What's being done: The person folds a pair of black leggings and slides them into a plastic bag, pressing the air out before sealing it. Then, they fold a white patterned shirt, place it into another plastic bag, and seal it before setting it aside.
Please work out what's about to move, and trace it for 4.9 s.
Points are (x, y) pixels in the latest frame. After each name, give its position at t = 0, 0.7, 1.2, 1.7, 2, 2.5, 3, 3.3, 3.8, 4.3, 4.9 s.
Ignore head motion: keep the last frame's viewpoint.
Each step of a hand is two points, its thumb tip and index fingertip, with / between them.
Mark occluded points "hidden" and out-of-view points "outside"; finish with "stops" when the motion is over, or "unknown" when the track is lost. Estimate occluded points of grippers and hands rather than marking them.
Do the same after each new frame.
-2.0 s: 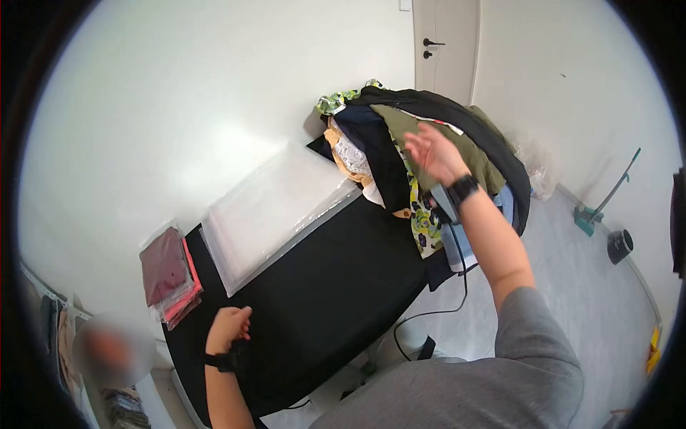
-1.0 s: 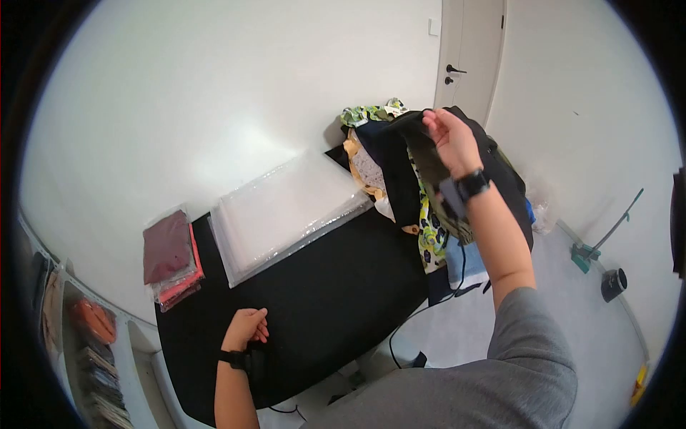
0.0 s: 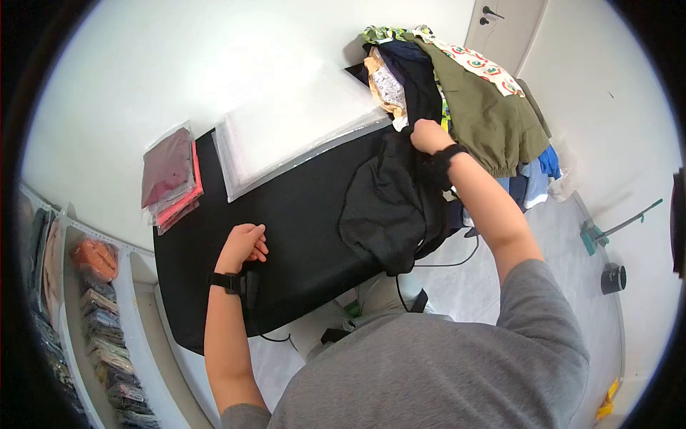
black leggings: (388, 209) (485, 244) (535, 282) (553, 263) (553, 264) (556, 268) (561, 270) (541, 256) (538, 272) (545, 271) (549, 290)
left hand: (263, 226)/(263, 240) (460, 242)/(469, 226) (511, 300)/(505, 293) (553, 220)/(533, 208) (559, 209)/(541, 191) (550, 210)/(554, 202) (567, 212)/(557, 203) (544, 189)/(541, 185) (560, 234)/(554, 217) (560, 222)/(552, 217) (572, 227)/(571, 226)
right hand: (417, 135)/(419, 135) (563, 183)/(548, 162) (620, 234)/(616, 220) (615, 263)/(616, 251) (610, 262)/(615, 261) (617, 262)/(623, 267) (619, 274)/(624, 278) (598, 247)/(598, 242) (557, 237)/(557, 229) (571, 275)/(577, 267) (580, 276)/(586, 270)

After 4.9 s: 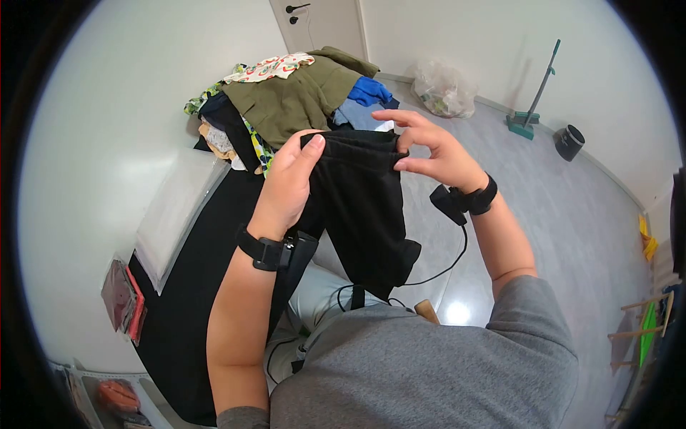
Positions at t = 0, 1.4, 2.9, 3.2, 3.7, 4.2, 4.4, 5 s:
black leggings: (364, 209) (352, 210) (188, 302) (207, 331) (172, 299) (193, 307) stops
left hand: (316, 137)/(333, 135) (347, 162)/(337, 151) unknown
right hand: (400, 166)/(407, 153) (402, 172)/(399, 156) (366, 237)/(362, 232) (373, 197)/(368, 190) (280, 93)/(273, 87) (292, 131)/(278, 134) stops

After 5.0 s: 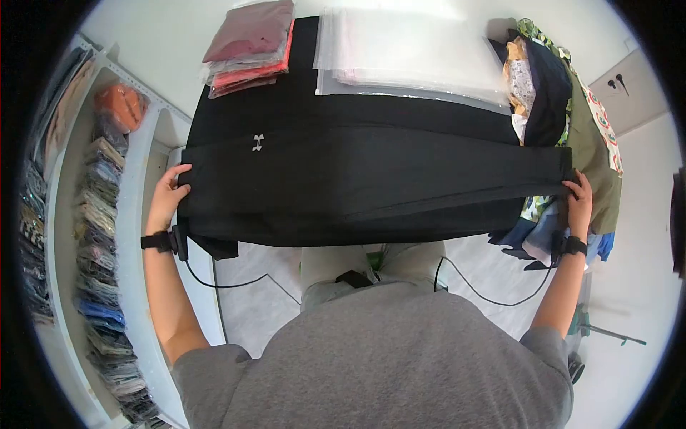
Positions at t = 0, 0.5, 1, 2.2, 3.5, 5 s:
black leggings: (364, 174) (409, 180) (356, 185) (348, 174) (350, 175) (363, 178)
left hand: (187, 188)/(189, 168) (299, 246)/(298, 225) (278, 245)/(283, 233) (273, 193)/(270, 189) (180, 200)/(188, 203) (328, 238)/(326, 211)
right hand: (573, 197)/(568, 181) (567, 174)/(573, 175) (563, 171)/(570, 168) (347, 204)/(361, 200) (299, 224)/(288, 198) (356, 156)/(365, 154)

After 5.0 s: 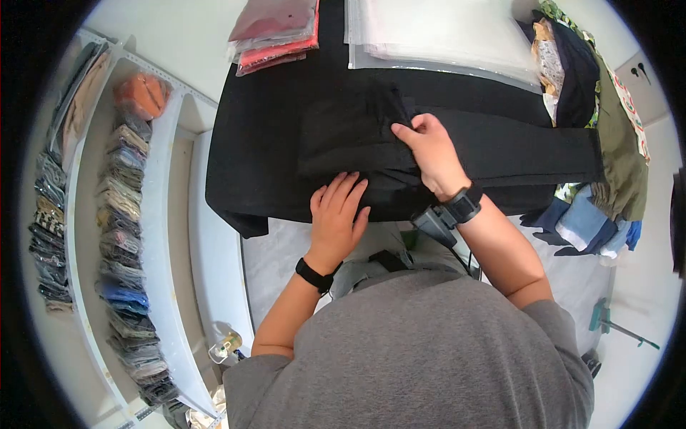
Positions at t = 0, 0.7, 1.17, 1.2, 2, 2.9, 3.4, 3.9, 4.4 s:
black leggings: (402, 148) (471, 135) (487, 147) (488, 148) (502, 158) (412, 133) (399, 136) (411, 133) (404, 137)
left hand: (365, 211)/(365, 181) (410, 211)/(399, 173) (440, 215)/(435, 180) (441, 214)/(435, 179) (452, 197)/(457, 185) (274, 139)/(260, 119) (285, 139)/(285, 143) (278, 137)/(280, 134) (280, 141)/(273, 141)
right hand: (394, 125)/(403, 125) (547, 106)/(540, 74) (548, 156)/(552, 135) (548, 156)/(553, 135) (588, 158)/(600, 153) (505, 132)/(504, 139) (492, 158)/(505, 118) (505, 154)/(511, 118) (496, 124)/(509, 119)

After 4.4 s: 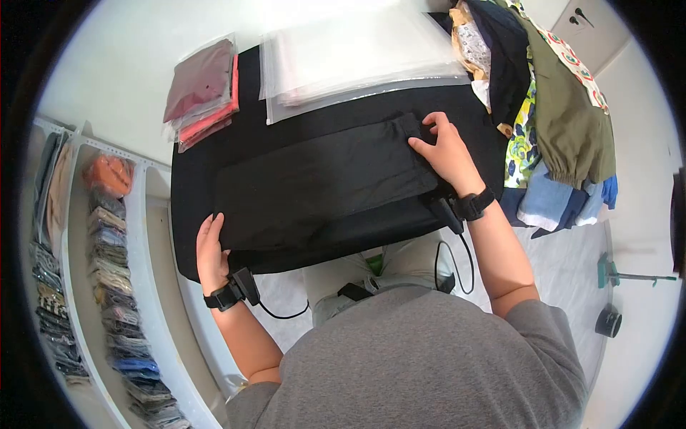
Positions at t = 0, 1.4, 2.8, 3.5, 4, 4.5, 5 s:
black leggings: (322, 182) (323, 178) (378, 169) (369, 162) (379, 168) (380, 150) (386, 155)
left hand: (218, 214)/(216, 213) (218, 227)/(223, 221) (340, 227)/(335, 184) (349, 207)/(347, 203) (336, 202)/(322, 191) (328, 203)/(318, 190) (315, 203)/(315, 191)
right hand: (414, 138)/(430, 127) (333, 240)/(312, 210) (433, 139)/(432, 136) (411, 198)/(409, 183) (433, 143)/(445, 138) (410, 137)/(404, 130) (418, 211)/(387, 180)

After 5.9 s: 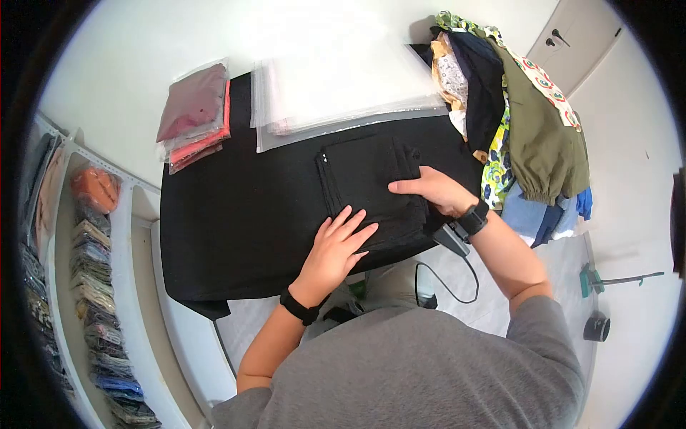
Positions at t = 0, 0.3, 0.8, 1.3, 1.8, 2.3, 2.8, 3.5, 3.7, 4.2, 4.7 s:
black leggings: (373, 188) (374, 186) (375, 190) (370, 188) (372, 187) (427, 180) (423, 180) (531, 210) (516, 205) (488, 214) (411, 237)
clear plastic bag: hidden hidden hidden hidden hidden (350, 87) (356, 79) (352, 172) (359, 180) (351, 172) (359, 158)
left hand: (364, 254)/(375, 226) (365, 254)/(376, 227) (364, 254)/(376, 228) (363, 255)/(376, 228) (365, 260)/(373, 231) (273, 123)/(271, 118) (277, 119)/(276, 117) (316, 225)/(314, 198) (344, 246)/(334, 217) (356, 248)/(351, 219) (340, 216)/(354, 178)
right hand: (393, 186)/(386, 179) (391, 174)/(385, 156) (409, 169)/(399, 182) (386, 179)/(377, 179) (390, 192)/(381, 177) (448, 189)/(440, 181) (448, 189)/(440, 177) (551, 227)/(541, 211) (537, 219)/(528, 207) (510, 230)/(505, 209) (433, 228)/(414, 227)

